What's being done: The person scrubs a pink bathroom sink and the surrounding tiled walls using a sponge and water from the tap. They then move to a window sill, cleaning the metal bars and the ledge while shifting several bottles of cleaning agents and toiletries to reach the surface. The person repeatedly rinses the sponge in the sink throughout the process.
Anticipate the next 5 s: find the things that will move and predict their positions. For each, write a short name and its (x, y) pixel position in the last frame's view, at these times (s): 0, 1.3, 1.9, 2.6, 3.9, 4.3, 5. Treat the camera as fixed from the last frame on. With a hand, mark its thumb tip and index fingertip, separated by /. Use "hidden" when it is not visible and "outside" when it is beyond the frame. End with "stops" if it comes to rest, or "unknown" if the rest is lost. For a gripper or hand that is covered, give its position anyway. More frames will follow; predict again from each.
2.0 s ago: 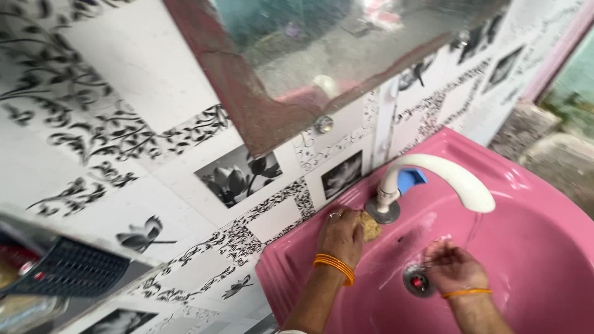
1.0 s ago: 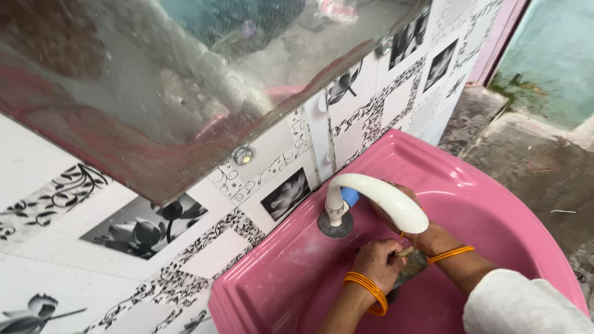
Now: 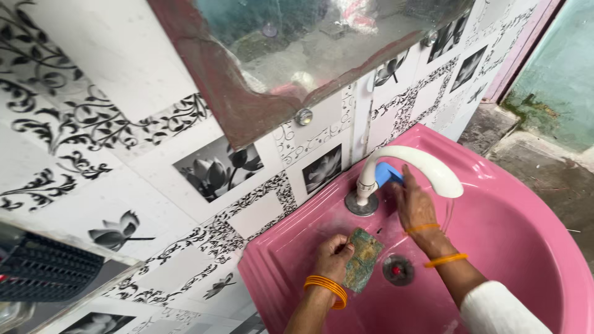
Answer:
yellow-green scrub sponge: (361, 260) (363, 280) (308, 235) (309, 230) (299, 235) (297, 235) (301, 237)
left hand: (353, 245)/(357, 249) (354, 264)/(352, 262) (301, 233)/(302, 228) (302, 231)/(300, 226) (291, 235)/(288, 230) (304, 242)/(293, 227) (303, 242)/(295, 226)
right hand: (396, 185)/(404, 169) (441, 207)/(438, 204) (308, 259)/(306, 225) (305, 256)/(326, 222) (325, 254)/(345, 221) (328, 244)/(355, 217) (345, 268)/(368, 253)

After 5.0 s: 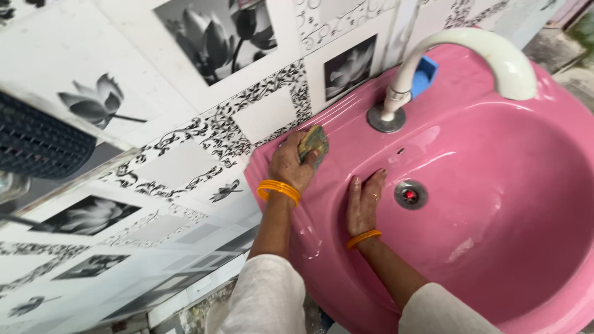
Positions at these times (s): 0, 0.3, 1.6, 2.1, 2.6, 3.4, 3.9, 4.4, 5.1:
yellow-green scrub sponge: (313, 146) (313, 144) (268, 123) (319, 157) (311, 151) (233, 127) (274, 82) hidden hidden
left hand: (314, 150)/(307, 133) (314, 151)/(305, 132) (196, 143)/(199, 92) (200, 133)/(214, 97) (228, 144)/(240, 105) (214, 143)/(224, 103) (207, 138)/(215, 85) (240, 144)/(249, 90) (198, 175)/(206, 134)
right hand: (355, 184)/(380, 173) (359, 185)/(382, 176) (253, 129)/(279, 108) (325, 147)/(339, 133) (276, 141)/(294, 123) (169, 158)/(218, 129) (245, 108)/(275, 71) (199, 149)/(241, 124) (197, 163)/(220, 132)

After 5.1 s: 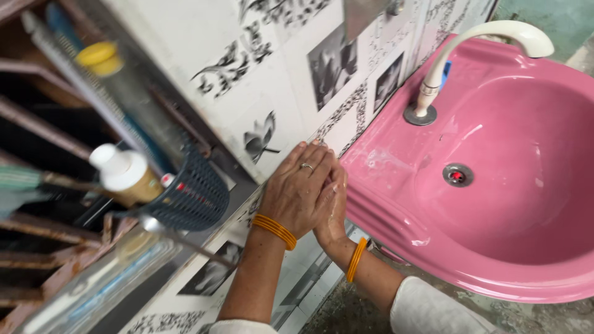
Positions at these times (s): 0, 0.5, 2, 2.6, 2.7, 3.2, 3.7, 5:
yellow-green scrub sponge: hidden (320, 146) outside hidden hidden hidden hidden hidden
left hand: (338, 182)/(330, 149) (328, 194)/(320, 160) outside unknown
right hand: (330, 174)/(324, 152) (325, 184)/(315, 149) outside unknown

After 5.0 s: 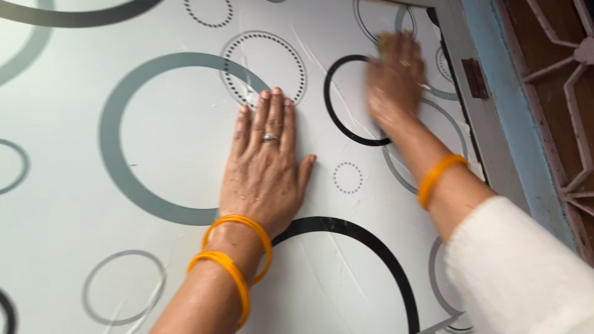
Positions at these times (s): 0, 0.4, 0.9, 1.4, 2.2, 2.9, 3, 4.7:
yellow-green scrub sponge: (390, 44) (357, 9) (264, 27) hidden hidden hidden hidden hidden
left hand: (314, 154)/(285, 99) (312, 156)/(286, 100) (304, 151)/(276, 101) (29, 151)/outside outside outside (16, 200)/outside outside
right hand: (366, 57)/(379, 28) (359, 32)/(358, 3) (270, 54)/(272, 9) (41, 191)/(1, 126) outside/(106, 21) outside (42, 288)/(4, 223) outside

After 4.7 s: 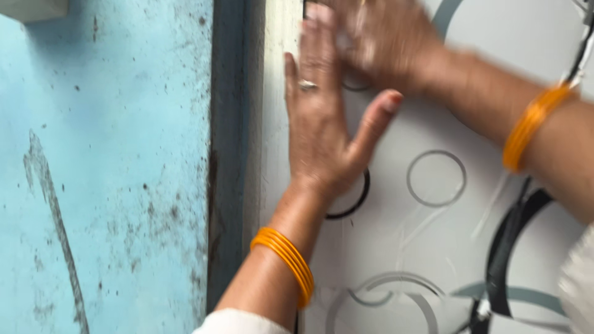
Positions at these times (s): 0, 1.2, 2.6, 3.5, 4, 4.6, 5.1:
left hand: (399, 104)/(327, 28) outside outside outside outside outside outside
right hand: (322, 63)/(322, 2) outside outside outside outside outside outside

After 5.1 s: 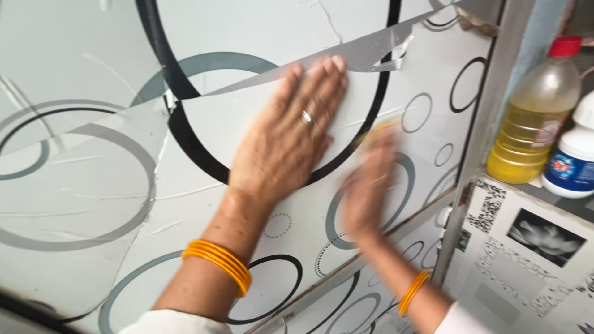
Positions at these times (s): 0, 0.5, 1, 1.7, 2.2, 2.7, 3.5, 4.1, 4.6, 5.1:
yellow-green scrub sponge: (381, 133) (426, 126) (307, 154) (296, 185) (289, 204) (399, 159) (333, 184) (366, 191) (443, 190) hidden
left hand: (335, 135)/(343, 71) (340, 148)/(346, 88) (182, 212)/(158, 151) (101, 253)/(20, 202) (245, 190)/(209, 135) (315, 178)/(308, 132) (328, 186)/(306, 141) (337, 190)/(332, 137) (323, 196)/(332, 142) (323, 195)/(334, 144)
right hand: (350, 178)/(376, 140) (390, 155)/(425, 130) (276, 216)/(293, 171) outside/(129, 306) (287, 260)/(283, 225) (372, 192)/(388, 172) (327, 213)/(334, 186) (341, 212)/(371, 186) (423, 185)/(450, 180) (432, 110)/(459, 102)

